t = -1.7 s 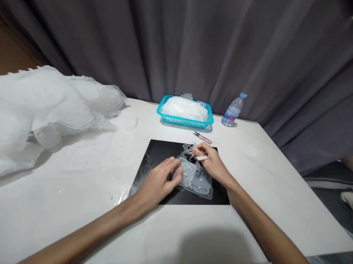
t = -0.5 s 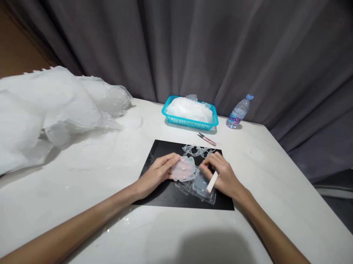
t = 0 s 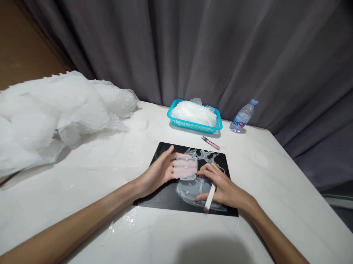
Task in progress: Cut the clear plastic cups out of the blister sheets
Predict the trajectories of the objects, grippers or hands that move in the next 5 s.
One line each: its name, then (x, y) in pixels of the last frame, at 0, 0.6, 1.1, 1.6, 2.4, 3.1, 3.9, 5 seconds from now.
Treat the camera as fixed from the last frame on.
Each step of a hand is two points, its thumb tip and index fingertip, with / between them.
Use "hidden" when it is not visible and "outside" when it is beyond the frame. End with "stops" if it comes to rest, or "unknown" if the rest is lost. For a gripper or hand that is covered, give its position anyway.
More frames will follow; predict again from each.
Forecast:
white craft knife: (210, 197) (232, 173) (233, 163) (249, 159) (224, 184) (217, 190) (216, 201) (202, 184)
short clear blister sheet: (201, 183) (202, 182) (200, 178) (205, 180) (190, 161) (191, 161) stops
clear plastic cup: (185, 167) (186, 163) (193, 96) hidden hidden hidden hidden hidden
clear plastic cup: (209, 190) (212, 192) (212, 192) (212, 192) (197, 166) (197, 167) (195, 165) (189, 186)
clear plastic cup: (189, 190) (189, 190) (189, 190) (193, 189) (178, 161) stops
left hand: (176, 146)/(191, 156) (184, 150)/(192, 156) (193, 94)/(191, 92) (193, 199)/(203, 181) (193, 197)/(200, 181) (191, 198)/(197, 181) (190, 201)/(195, 178) (193, 173)/(190, 177)
right hand: (197, 199)/(194, 178) (227, 157)/(214, 158) (237, 151)/(220, 152) (256, 146)/(230, 150) (205, 178)/(203, 179) (200, 182)/(197, 183) (203, 172)/(195, 167) (192, 170)/(192, 175)

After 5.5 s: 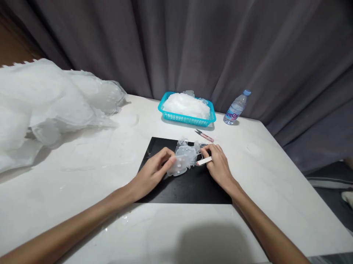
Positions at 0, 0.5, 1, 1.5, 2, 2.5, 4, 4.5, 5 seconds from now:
white craft knife: (204, 161) (206, 172) (195, 169) (214, 165) (206, 163) (188, 188) (194, 187) (195, 188) (191, 184)
short clear blister sheet: (189, 152) (191, 153) (190, 155) (194, 158) (193, 157) (194, 155) (190, 165) (190, 166) (189, 162)
clear plastic cup: (176, 165) (177, 167) (178, 175) (176, 169) (173, 165) (168, 159) (168, 160) (166, 159) (168, 126)
clear plastic cup: (186, 153) (187, 154) (183, 157) (183, 157) (183, 157) (186, 159) (182, 173) stops
left hand: (176, 159)/(175, 165) (186, 164)/(183, 160) (181, 178)/(186, 178) (180, 157)/(184, 163) (173, 151)/(182, 155) (166, 142)/(176, 147) (158, 135)/(178, 146) (162, 137)/(176, 148) (178, 120)/(177, 124)
right hand: (202, 149)/(203, 153) (189, 162)/(189, 164) (195, 160)/(194, 164) (213, 165)/(212, 169) (204, 159)/(204, 153) (191, 169)/(190, 172) (193, 172)/(190, 170) (194, 172)/(190, 171) (191, 170)/(188, 168)

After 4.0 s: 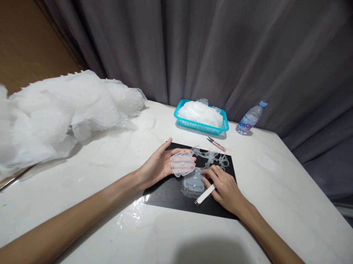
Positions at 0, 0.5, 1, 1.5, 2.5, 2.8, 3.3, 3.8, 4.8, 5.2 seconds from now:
white craft knife: (205, 194) (206, 195) (202, 190) (203, 189) (220, 187) (214, 185) (215, 183) (237, 184) (223, 197) (226, 202)
clear plastic cup: (183, 164) (181, 163) (184, 131) (203, 129) (211, 144) (203, 141) hidden hidden hidden hidden
clear plastic cup: (194, 183) (194, 183) (194, 183) (194, 183) (194, 183) (194, 183) (194, 183) (197, 176) (196, 172) (197, 172)
left hand: (175, 139)/(192, 151) (179, 141)/(190, 152) (195, 126)/(192, 129) (216, 126)/(211, 121) (220, 142)/(216, 136) (216, 140)/(209, 137) (211, 134)/(212, 130) (194, 190)/(197, 178) (188, 214)/(199, 187) (187, 213)/(199, 187)
right hand: (205, 179)/(201, 176) (206, 179)/(202, 177) (203, 176)/(200, 174) (203, 174)/(201, 174) (216, 166)/(211, 175) (212, 166)/(213, 178) (213, 165)/(212, 176) (216, 171)/(211, 177) (200, 189)/(197, 190) (204, 191)/(201, 192)

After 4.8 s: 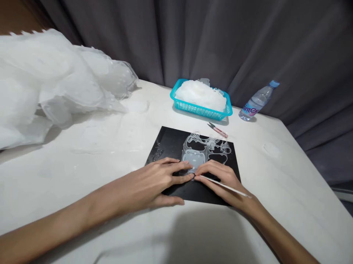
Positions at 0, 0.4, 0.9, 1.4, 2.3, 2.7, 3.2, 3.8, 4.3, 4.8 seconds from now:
white craft knife: (223, 186) (227, 191) (219, 196) (217, 194) (239, 206) (208, 179) (217, 170) (220, 172) (222, 174) (224, 155)
short clear blister sheet: (204, 153) (204, 154) (205, 153) (204, 150) (208, 151) (207, 148) (207, 150) (211, 152) (209, 154) (213, 154)
clear plastic cup: (194, 160) (194, 160) (194, 159) (192, 157) (189, 168) (194, 177) (197, 177) (194, 166) (189, 165) (195, 179)
left hand: (184, 204)/(198, 176) (184, 203)/(196, 176) (184, 194)/(197, 181) (195, 165)/(191, 176) (194, 162)/(188, 162) (196, 173)/(195, 162) (198, 172)/(189, 167) (193, 163)/(189, 160) (190, 156)/(185, 161) (195, 179)/(198, 181)
right hand: (199, 179)/(195, 180) (202, 180)/(199, 182) (196, 179)/(193, 171) (195, 174)/(190, 169) (205, 187)/(185, 179) (199, 161)/(195, 162) (200, 160)/(200, 166) (213, 151)/(213, 157) (203, 160)/(199, 164) (224, 148)/(223, 153)

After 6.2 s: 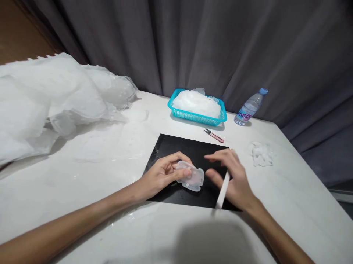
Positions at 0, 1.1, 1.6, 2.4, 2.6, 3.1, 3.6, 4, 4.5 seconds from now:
white craft knife: (223, 191) (227, 163) (206, 197) (229, 229) (239, 238) (236, 166) (225, 165) (223, 166) (226, 171)
long clear blister sheet: hidden (137, 138) (171, 180) (183, 191) (185, 192) (186, 186) stops
clear plastic cup: hidden hidden hidden (192, 146) (192, 146) (200, 151) stops
left hand: (192, 170)/(191, 168) (149, 142)/(142, 148) (174, 161)/(176, 158) (184, 168)/(187, 153) (185, 179)/(193, 163) (203, 168)/(203, 153) stops
right hand: (208, 168)/(206, 159) (227, 149)/(226, 151) (194, 182)/(193, 168) (220, 231)/(231, 232) (229, 254)/(231, 263) (214, 156)/(211, 163) (206, 162)/(206, 164) (205, 163)/(203, 165) (209, 165)/(205, 166)

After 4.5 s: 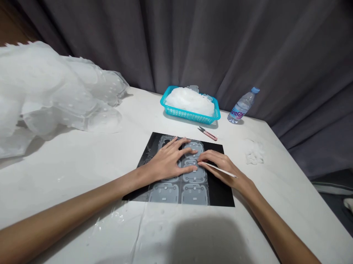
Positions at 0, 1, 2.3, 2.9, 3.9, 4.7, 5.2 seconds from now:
white craft knife: (218, 169) (233, 156) (208, 153) (219, 164) (210, 151) (206, 154) (205, 155)
pink thread snips: (207, 133) (207, 133) (207, 133) (207, 133) (207, 133) (212, 134) (205, 152)
clear plastic cup: (194, 150) (200, 145) (194, 167) (193, 165) (188, 162) (186, 169) (185, 167)
left hand: (197, 170)/(196, 152) (190, 145)/(186, 148) (194, 160)/(192, 163) (196, 163)/(193, 160) (192, 152)/(189, 156) (197, 162)/(197, 161) (195, 158)/(194, 163)
right hand: (202, 164)/(198, 165) (211, 143)/(204, 144) (199, 143)/(200, 150) (201, 158)/(200, 162) (206, 155)/(210, 151) (219, 138)/(213, 138) (207, 158)/(200, 154)

